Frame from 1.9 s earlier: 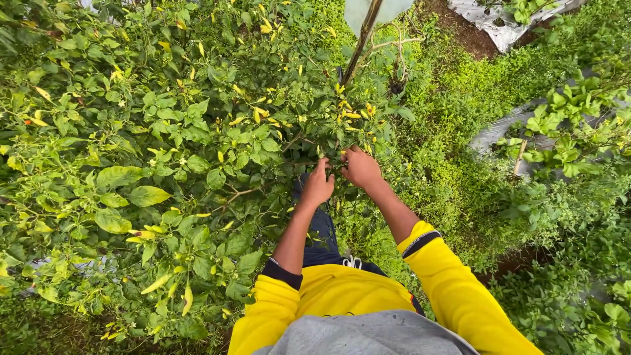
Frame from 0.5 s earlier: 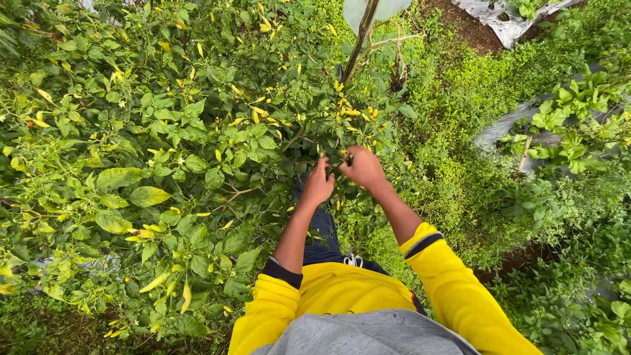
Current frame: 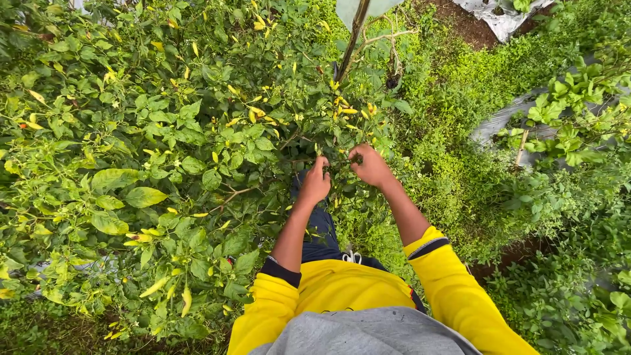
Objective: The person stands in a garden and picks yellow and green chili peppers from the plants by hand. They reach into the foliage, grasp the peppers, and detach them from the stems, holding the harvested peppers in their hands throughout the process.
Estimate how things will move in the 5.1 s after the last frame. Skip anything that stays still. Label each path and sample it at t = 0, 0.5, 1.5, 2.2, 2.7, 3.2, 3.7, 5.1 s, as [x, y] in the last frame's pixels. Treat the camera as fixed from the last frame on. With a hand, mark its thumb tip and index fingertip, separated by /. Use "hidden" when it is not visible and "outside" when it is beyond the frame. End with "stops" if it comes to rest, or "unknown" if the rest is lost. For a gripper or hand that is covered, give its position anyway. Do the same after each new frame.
chili branch with yellow peppers: [338, 158] [346, 154] [357, 183] [365, 159] [360, 155] [341, 156] [329, 165] [343, 198]
left hand: [326, 176]/[328, 166] [328, 179]/[329, 179] [347, 173]/[340, 163] [366, 152]/[361, 147] [352, 164]/[347, 166] [338, 171]/[336, 188] [324, 183]/[330, 189] [329, 200]/[335, 192]
right hand: [354, 165]/[350, 158] [361, 172]/[353, 171] [357, 204]/[365, 184] [357, 222]/[363, 198] [350, 227]/[357, 200] [357, 214]/[372, 191] [379, 192]/[376, 187] [358, 211]/[354, 208]

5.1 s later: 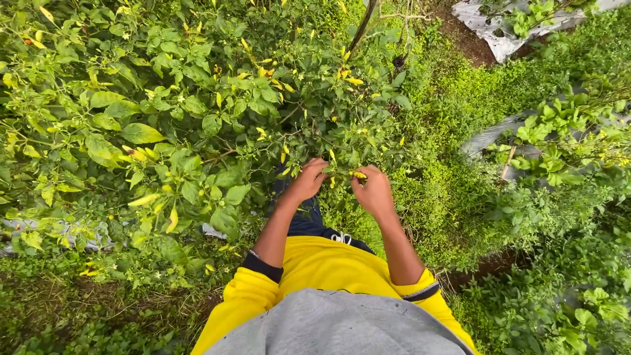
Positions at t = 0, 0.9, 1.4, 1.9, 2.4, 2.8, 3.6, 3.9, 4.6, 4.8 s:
chili branch with yellow peppers: [340, 170] [345, 173] [338, 156] [339, 164] [340, 171] [344, 180] [341, 169] [340, 170] [345, 181] [342, 167]
left hand: [325, 172]/[332, 166] [326, 173]/[331, 164] [324, 162]/[318, 179] [327, 168]/[316, 185] [323, 174]/[325, 177] [324, 174]/[334, 173] stops
right hand: [354, 181]/[350, 178] [358, 183]/[355, 179] [357, 179]/[356, 172] [352, 172]/[349, 178] [351, 182]/[351, 187] [355, 182]/[359, 192] [347, 182]/[348, 177] [347, 181]/[348, 183] [357, 186]/[357, 193] [354, 187]/[354, 193]

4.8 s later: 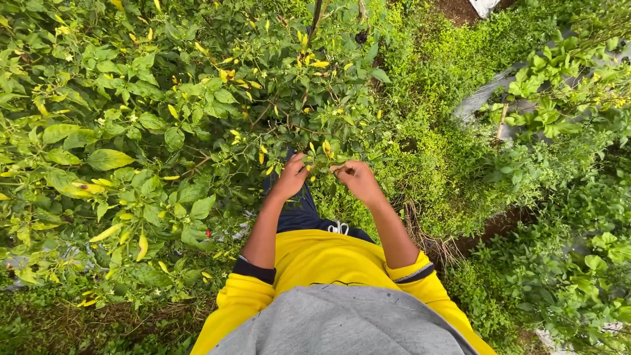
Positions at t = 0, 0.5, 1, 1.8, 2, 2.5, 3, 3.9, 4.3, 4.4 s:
chili branch with yellow peppers: [322, 158] [323, 168] [325, 177] [325, 174] [320, 175] [318, 176] [318, 176] [325, 181] stops
left hand: [311, 165]/[315, 167] [306, 168]/[315, 167] [308, 174]/[311, 174] [308, 172]/[314, 173] [308, 171]/[313, 170] [306, 170]/[312, 169] [310, 168]/[315, 169] [310, 174]/[305, 181] stops
right hand: [337, 177]/[338, 182] [340, 163]/[342, 156] [337, 183]/[340, 181] [335, 175]/[338, 178] [335, 173]/[331, 170] [334, 174]/[328, 172] [333, 175]/[327, 174] [336, 184]/[336, 178] stops

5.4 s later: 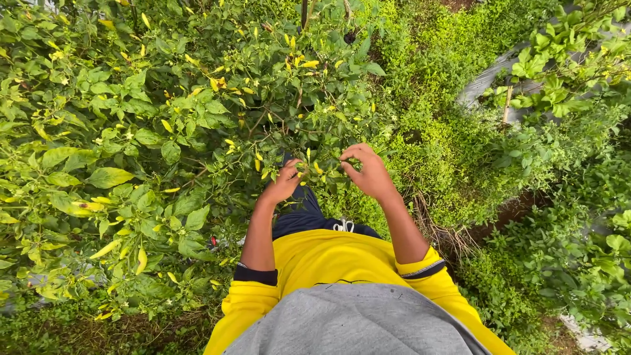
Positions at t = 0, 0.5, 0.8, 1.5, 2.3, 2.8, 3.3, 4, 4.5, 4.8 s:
chili branch with yellow peppers: [314, 169] [312, 172] [314, 174] [315, 177] [293, 157] [296, 160] [289, 157] [268, 154] [257, 161] [259, 160]
left hand: [300, 175]/[305, 176] [303, 174]/[309, 175] [304, 175]/[309, 178] [302, 176]/[307, 175] [297, 166]/[302, 175] [293, 169]/[300, 176] [290, 164]/[290, 161] [270, 169]/[278, 180] [270, 170]/[279, 178] [273, 172]/[282, 176]
right hand: [344, 164]/[341, 159] [330, 179]/[326, 172] [331, 182]/[325, 178] [333, 179]/[326, 179] [338, 164]/[339, 160] [308, 168]/[318, 159] [303, 164]/[305, 155] [299, 156]/[301, 149] [301, 151]/[299, 150] [306, 150]/[306, 147]

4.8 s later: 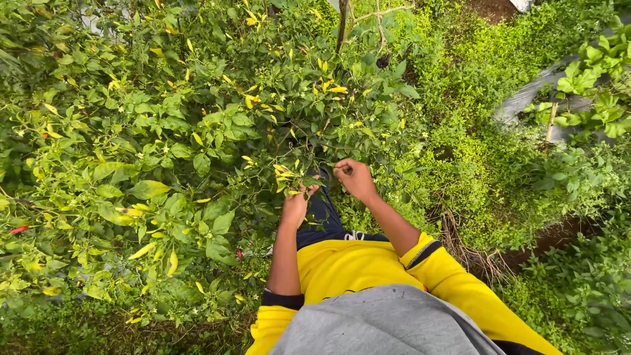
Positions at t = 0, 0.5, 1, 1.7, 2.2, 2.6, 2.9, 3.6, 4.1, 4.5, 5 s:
chili branch with yellow peppers: [290, 177] [304, 183] [313, 185] [334, 186] [347, 190] [351, 188] stops
left hand: [302, 190]/[312, 194] [313, 191]/[318, 189] [319, 195]/[323, 196] [326, 190]/[324, 202] [334, 192]/[336, 197] [336, 191]/[340, 192] stops
right hand: [337, 170]/[336, 167] [341, 163]/[339, 161] [319, 148]/[333, 134] [350, 184]/[344, 180] [360, 200]/[355, 195] [361, 200]/[362, 201] [361, 192]/[364, 191] [361, 197]/[360, 187] [360, 196]/[361, 188] [356, 196]/[360, 191] [355, 196]/[360, 192]

